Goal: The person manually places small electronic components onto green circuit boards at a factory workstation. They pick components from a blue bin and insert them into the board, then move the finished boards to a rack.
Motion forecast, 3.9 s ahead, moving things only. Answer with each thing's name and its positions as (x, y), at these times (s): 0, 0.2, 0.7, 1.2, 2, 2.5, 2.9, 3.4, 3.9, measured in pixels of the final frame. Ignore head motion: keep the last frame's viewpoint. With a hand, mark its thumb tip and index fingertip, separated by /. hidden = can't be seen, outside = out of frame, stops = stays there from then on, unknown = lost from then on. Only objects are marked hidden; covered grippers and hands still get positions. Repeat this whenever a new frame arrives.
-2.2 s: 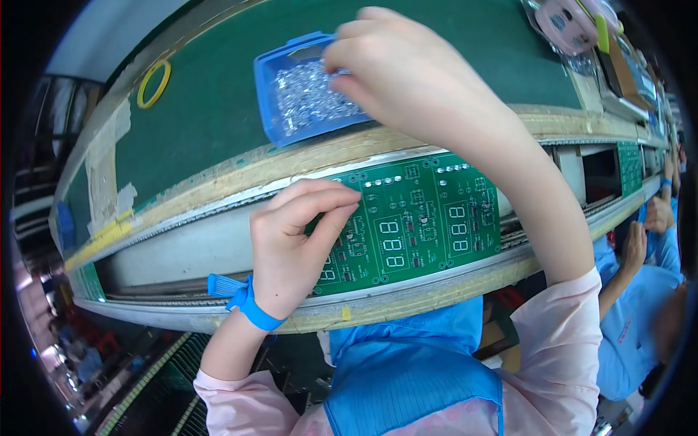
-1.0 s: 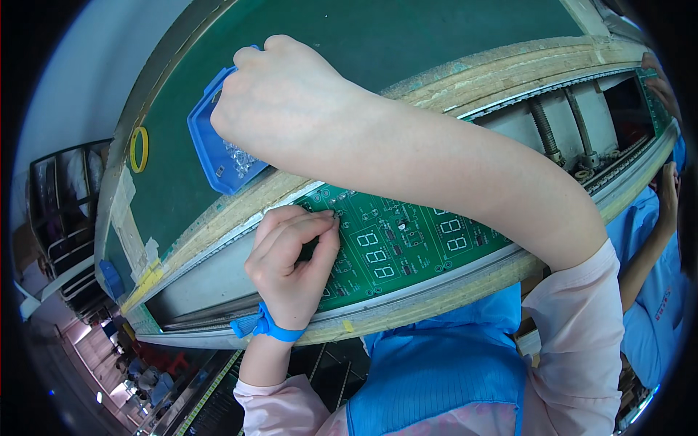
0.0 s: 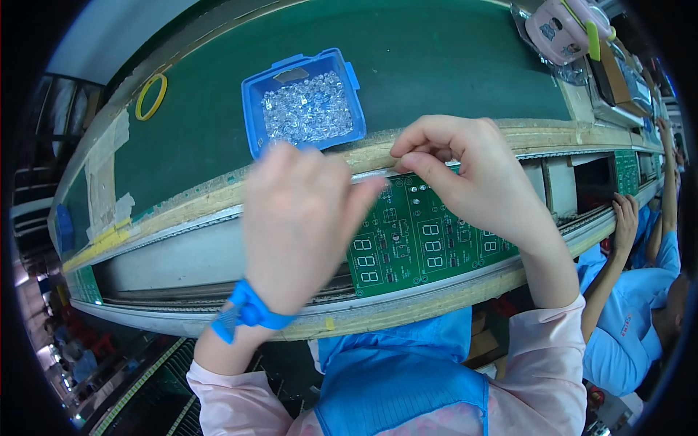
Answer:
left hand: (364, 189)/(336, 191) (289, 125)/(283, 117) (289, 118)/(284, 112) (336, 212)/(344, 194) (353, 224)/(355, 209) (351, 222)/(355, 211) (341, 217)/(357, 201) (340, 211)/(351, 196) (339, 207)/(342, 194)
right hand: (408, 154)/(402, 154) (387, 181)/(381, 174) (394, 187)/(386, 180) (394, 200)/(385, 192) (400, 206)/(387, 192) (398, 216)/(386, 195) (395, 179)/(388, 164) (323, 117)/(324, 111) (389, 110)/(385, 103)

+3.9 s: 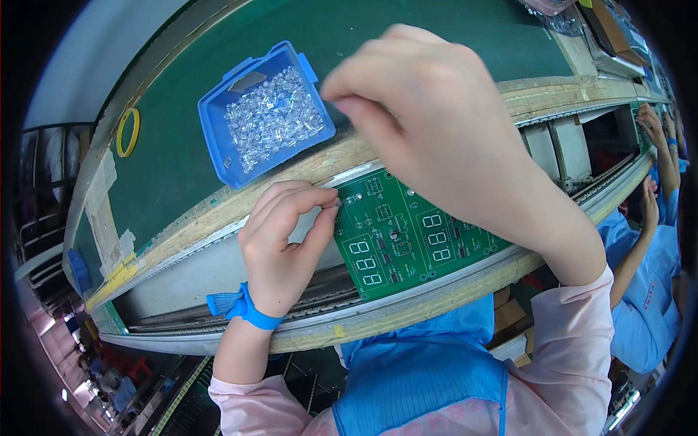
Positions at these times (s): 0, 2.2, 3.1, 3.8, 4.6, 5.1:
left hand: (330, 210)/(329, 197) (332, 241)/(312, 229) (325, 131)/(304, 128) (345, 131)/(326, 129) (332, 133)/(319, 132) (275, 127)/(270, 121)
right hand: (357, 99)/(350, 92) (418, 152)/(406, 144) (455, 175)/(443, 165) (451, 178)/(442, 167) (456, 186)/(454, 177) (411, 178)/(399, 170)

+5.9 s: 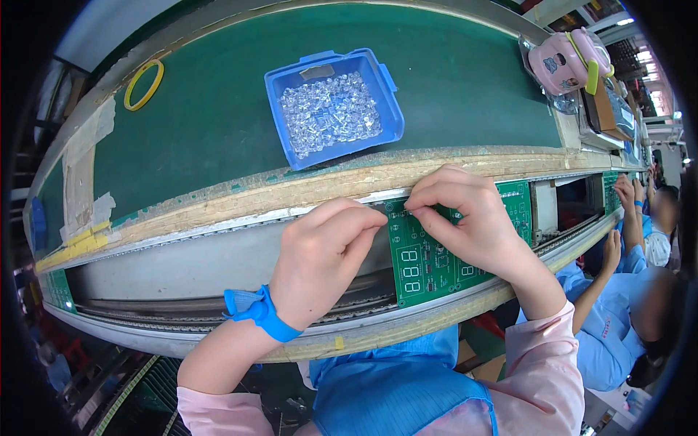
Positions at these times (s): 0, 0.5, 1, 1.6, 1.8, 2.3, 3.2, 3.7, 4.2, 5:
green circuit board: (60, 290) (60, 290) (60, 290) (60, 290) (60, 290) (60, 290) (60, 290) (60, 290) (60, 290) (58, 308)
left hand: (373, 231)/(379, 219) (379, 236)/(376, 224) (366, 229)/(383, 209) (362, 221)/(374, 207) (354, 222)/(365, 213) (360, 223)/(366, 214) (352, 205)/(358, 195) (305, 117)/(305, 110) (151, 149)/(116, 127) (94, 289)/(85, 295)
right hand: (424, 210)/(417, 205) (420, 220)/(411, 192) (421, 218)/(412, 192) (417, 226)/(418, 208) (412, 190)/(406, 159) (341, 129)/(344, 128) (335, 105)/(335, 97) (345, 96)/(339, 86) unknown

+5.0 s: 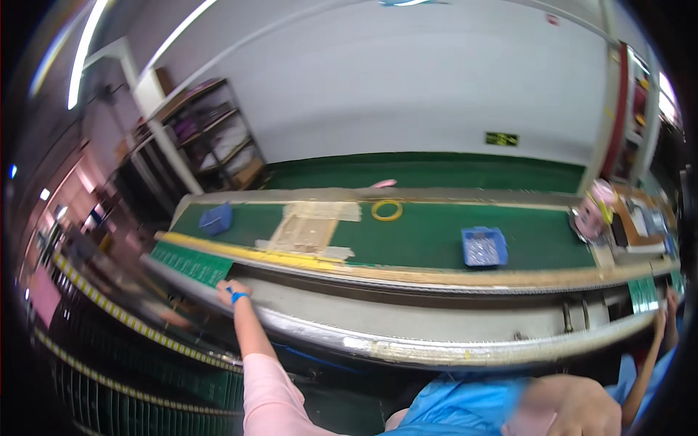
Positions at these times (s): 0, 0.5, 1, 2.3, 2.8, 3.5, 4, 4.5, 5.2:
green circuit board: (207, 268) (251, 284) (467, 311) (480, 313) stops
left hand: (251, 292)/(235, 288) (299, 294)/(287, 298) (507, 355)/(503, 337) (477, 242)/(476, 240) (494, 252)/(498, 247) (493, 299)/(501, 293) (491, 302)/(501, 292) (496, 294)/(500, 288) (494, 297)/(498, 290)

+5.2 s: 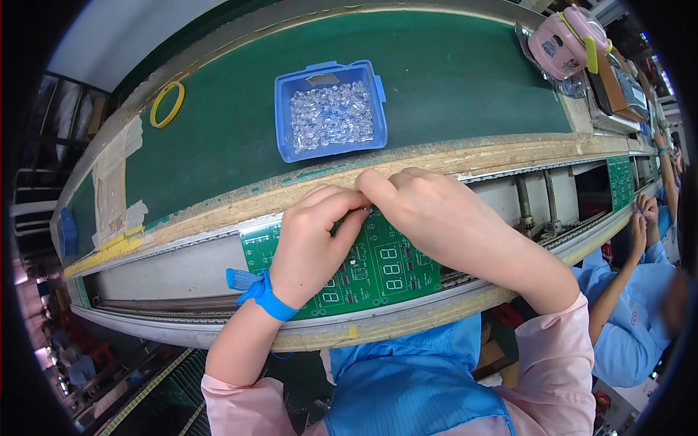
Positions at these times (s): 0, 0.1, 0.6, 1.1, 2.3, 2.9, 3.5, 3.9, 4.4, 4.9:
left hand: (361, 214)/(365, 201) (359, 213)/(364, 200) (358, 212)/(364, 197) (350, 217)/(355, 206) (351, 216)/(355, 203) (353, 218)/(357, 207) (356, 218)/(365, 203) (357, 217)/(365, 202) (363, 219)/(369, 204) (345, 187)/(342, 167)
right hand: (400, 211)/(389, 191) (401, 210)/(387, 190) (353, 119)/(353, 113) (343, 122)/(342, 117) (378, 180)/(379, 172) (392, 199)/(382, 193) (395, 203)/(384, 199) (395, 202)/(385, 200) (393, 203)/(383, 200) (397, 202)/(389, 200)

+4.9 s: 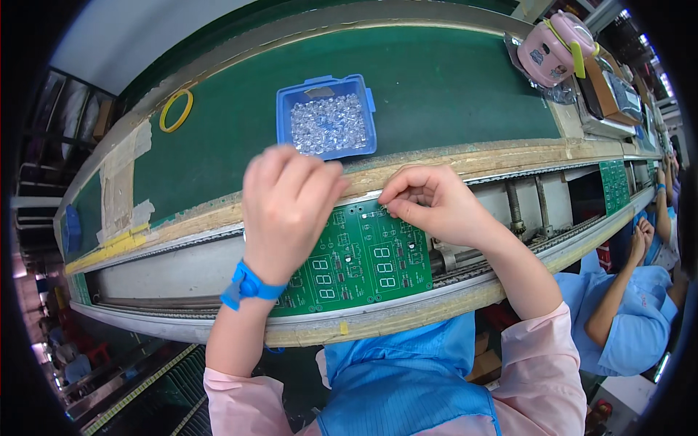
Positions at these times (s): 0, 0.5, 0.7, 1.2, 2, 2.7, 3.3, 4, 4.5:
left hand: (339, 191)/(336, 172) (342, 171)/(328, 147) (344, 172)/(330, 147) (341, 169)/(330, 146) (343, 204)/(349, 185) (347, 216)/(355, 204) (354, 225)/(362, 208) (347, 223)/(353, 207) (348, 221)/(351, 209)
right hand: (387, 206)/(380, 204) (399, 209)/(385, 198) (399, 210)/(383, 199) (397, 212)/(378, 201) (351, 129)/(347, 122) (372, 136)/(373, 134) (391, 189)/(387, 188) (380, 194)/(379, 191) (374, 196)/(378, 191)

